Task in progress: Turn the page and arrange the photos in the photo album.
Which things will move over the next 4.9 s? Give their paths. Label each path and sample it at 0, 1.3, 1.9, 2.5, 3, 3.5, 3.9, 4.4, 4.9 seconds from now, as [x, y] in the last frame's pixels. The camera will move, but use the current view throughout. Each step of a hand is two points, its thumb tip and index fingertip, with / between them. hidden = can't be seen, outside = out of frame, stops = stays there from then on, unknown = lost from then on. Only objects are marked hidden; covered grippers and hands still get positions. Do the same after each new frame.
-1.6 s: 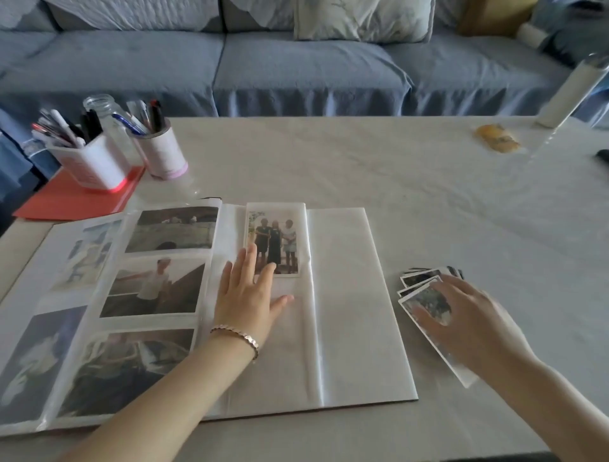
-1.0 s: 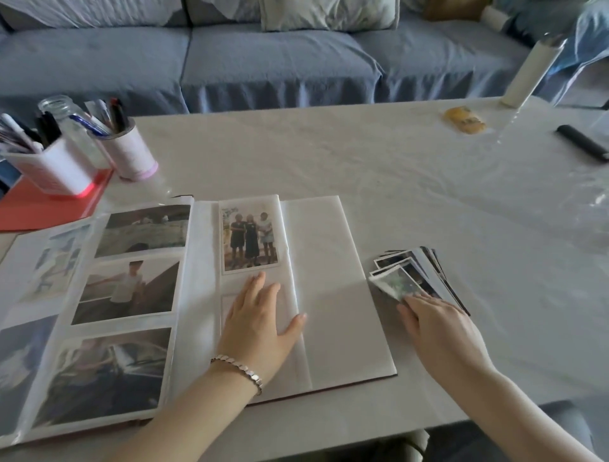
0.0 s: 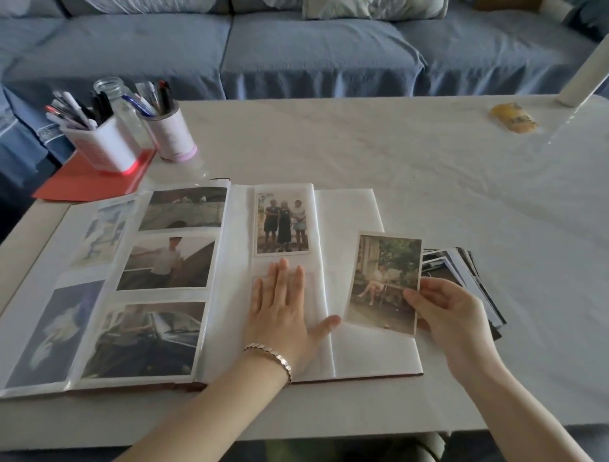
photo of a woman on a bench: [384, 283] [327, 323] [308, 318] [316, 319] [316, 321] [313, 318] [285, 316] stops
left hand: [341, 309]/[295, 255] [282, 308]/[279, 258] [273, 281]/[256, 250] [267, 269]/[257, 276] [271, 280]/[262, 270] [267, 281]/[253, 260] [246, 282]/[247, 263] [254, 282]/[253, 260] [263, 284]/[255, 262]
right hand: [403, 290]/[406, 281] [341, 328]/[337, 322] [326, 319]/[322, 322] [334, 320]/[332, 326] [333, 324]/[331, 329] [338, 318]/[328, 319] [318, 314]/[310, 316] [316, 305]/[321, 314] [317, 308]/[320, 316]

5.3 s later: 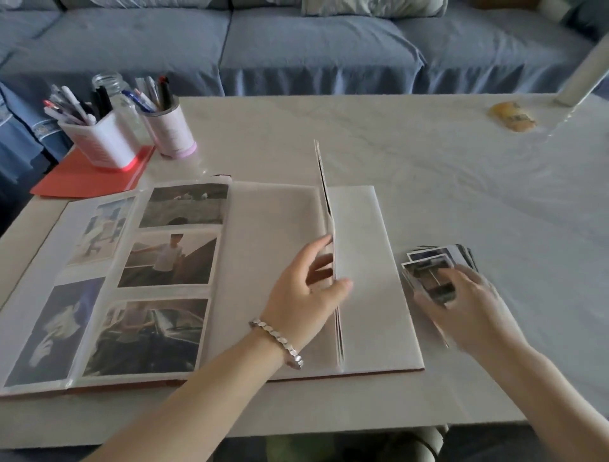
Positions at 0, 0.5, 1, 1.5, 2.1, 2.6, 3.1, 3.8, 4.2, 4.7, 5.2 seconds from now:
photo of two people at a doorway: [433, 281] [441, 284] [397, 240] [335, 229] [368, 193] [353, 191] [324, 209] [347, 187] [340, 210] [298, 210] [287, 211]
left hand: [355, 277]/[339, 233] [412, 285]/[374, 254] [365, 232]/[370, 248] [309, 220]/[305, 212] [316, 212]/[292, 183] [298, 208]/[299, 181] [299, 204]/[298, 187] [309, 211]/[300, 184] [310, 207]/[303, 185] [290, 239]/[254, 209] [286, 264]/[254, 254]
right hand: [416, 295]/[435, 275] [443, 299]/[446, 309] [427, 278]/[414, 255] [362, 245]/[358, 237] [389, 200]/[391, 193] [375, 202]/[374, 192] [337, 219]/[334, 211] [370, 196]/[367, 184] [360, 214]/[359, 206] [319, 212]/[324, 207] [325, 210]/[320, 210]

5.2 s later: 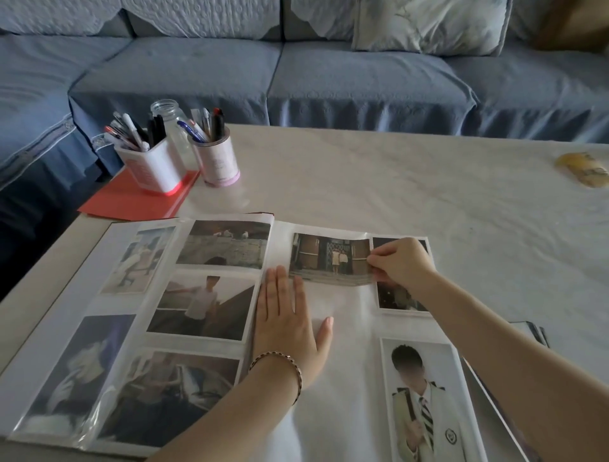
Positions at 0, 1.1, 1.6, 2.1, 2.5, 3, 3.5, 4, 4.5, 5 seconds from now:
photo of two people at a doorway: [330, 259] [314, 257] stops
photo of a couple in a field: [508, 364] [508, 364] [508, 364] [548, 405] [572, 390] [453, 391] [454, 350] [396, 351] [359, 333] [323, 327]
left hand: [325, 323]/[289, 301] [325, 321]/[298, 303] [328, 310]/[324, 272] [329, 311]/[330, 279] [332, 312]/[324, 288] [389, 340]/[380, 353] [355, 332]/[325, 279] [352, 334]/[328, 282] [332, 358]/[291, 286] [311, 381]/[282, 285]
right hand: [371, 261]/[365, 261] [356, 250]/[352, 252] [410, 277]/[407, 265] [505, 413]/[524, 432] [548, 379]/[533, 376] [441, 354]/[454, 317] [455, 332]/[471, 373] [405, 335]/[399, 336] [387, 301]/[389, 320] [367, 321]/[365, 321]

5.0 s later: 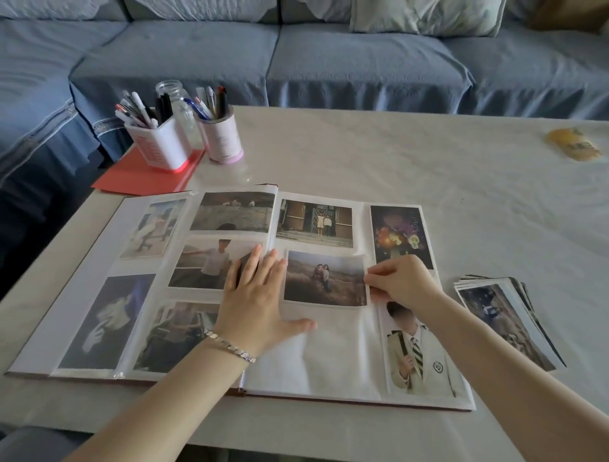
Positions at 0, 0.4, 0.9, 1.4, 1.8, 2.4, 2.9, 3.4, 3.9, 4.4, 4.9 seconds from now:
photo of a couple in a field: [325, 279] [320, 277] [312, 278] stops
photo of a group in dry grass: [509, 324] [509, 324] [509, 324] [509, 324] [503, 316] [509, 308] [426, 345] [434, 335] [427, 335] [415, 348] [420, 355]
left hand: [316, 320]/[287, 246] [320, 317]/[288, 247] [317, 314]/[285, 246] [325, 311]/[298, 256] [366, 323]/[337, 263] [377, 349]/[335, 271] [364, 339]/[344, 278] [366, 339]/[344, 278] [363, 330]/[341, 279] [359, 329]/[344, 278] [336, 349]/[321, 281]
right hand: [365, 277]/[363, 277] [356, 272]/[360, 281] [354, 272]/[353, 278] [369, 269]/[369, 263] [486, 358]/[499, 350] [520, 333]/[505, 330] [463, 350]/[433, 333] [461, 330]/[463, 321] [438, 355]/[431, 364] [428, 366]/[425, 389] [436, 378]/[434, 390]

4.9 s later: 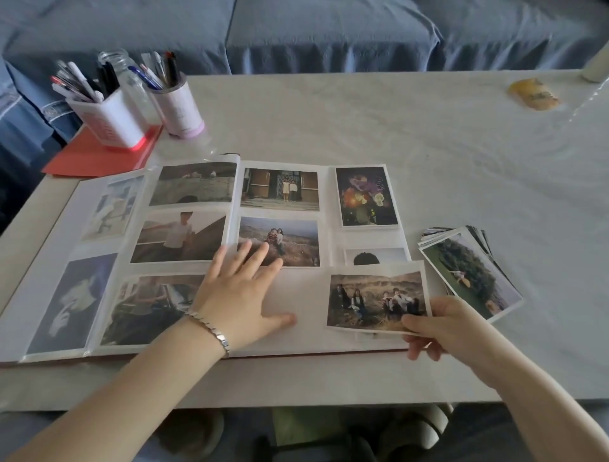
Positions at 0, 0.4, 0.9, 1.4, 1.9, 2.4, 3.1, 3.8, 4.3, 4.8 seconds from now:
photo of a group in dry grass: [378, 299] [366, 310] [332, 309] [306, 313] [283, 308] [279, 308] stops
left hand: [305, 305]/[288, 244] [252, 272]/[260, 255] [236, 264]/[258, 241] [231, 265]/[256, 241] [233, 263]/[257, 237] [238, 264]/[258, 243] [237, 263]/[257, 243] [234, 262]/[257, 245] [227, 267]/[253, 243] [225, 267]/[254, 243]
right hand: [400, 322]/[397, 332] [385, 332]/[387, 339] [379, 287]/[371, 285] [353, 283]/[345, 282] [332, 284]/[328, 286] [324, 282]/[323, 289] [321, 302]/[329, 303] [330, 279]/[326, 300] [324, 293]/[331, 303] [327, 293]/[331, 301]

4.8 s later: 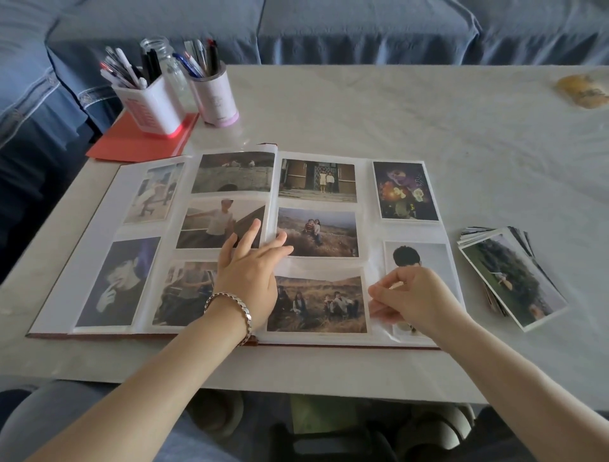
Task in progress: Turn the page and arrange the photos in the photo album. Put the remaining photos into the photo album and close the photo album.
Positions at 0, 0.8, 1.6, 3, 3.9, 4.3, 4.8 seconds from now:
photo album with clear sleeves: [265, 246] [269, 246] [242, 231] [263, 252] stops
photo of a group in dry grass: [317, 303] [303, 304] hidden hidden hidden hidden hidden
photo of a green bush and lawn: [512, 277] [512, 277] hidden [494, 262] [421, 229] [296, 197] [141, 163]
left hand: [264, 256]/[292, 233] [413, 282]/[420, 245] [56, 239]/[8, 221] [334, 267]/[342, 254] [393, 209]/[391, 231] [276, 207]/[272, 203] [121, 170]/[122, 178]
right hand: [365, 288]/[369, 295] [475, 225]/[441, 250] [200, 256]/[217, 190] [479, 282]/[500, 260] [459, 241]/[452, 238] [314, 218]/[316, 218] [220, 205]/[236, 164]

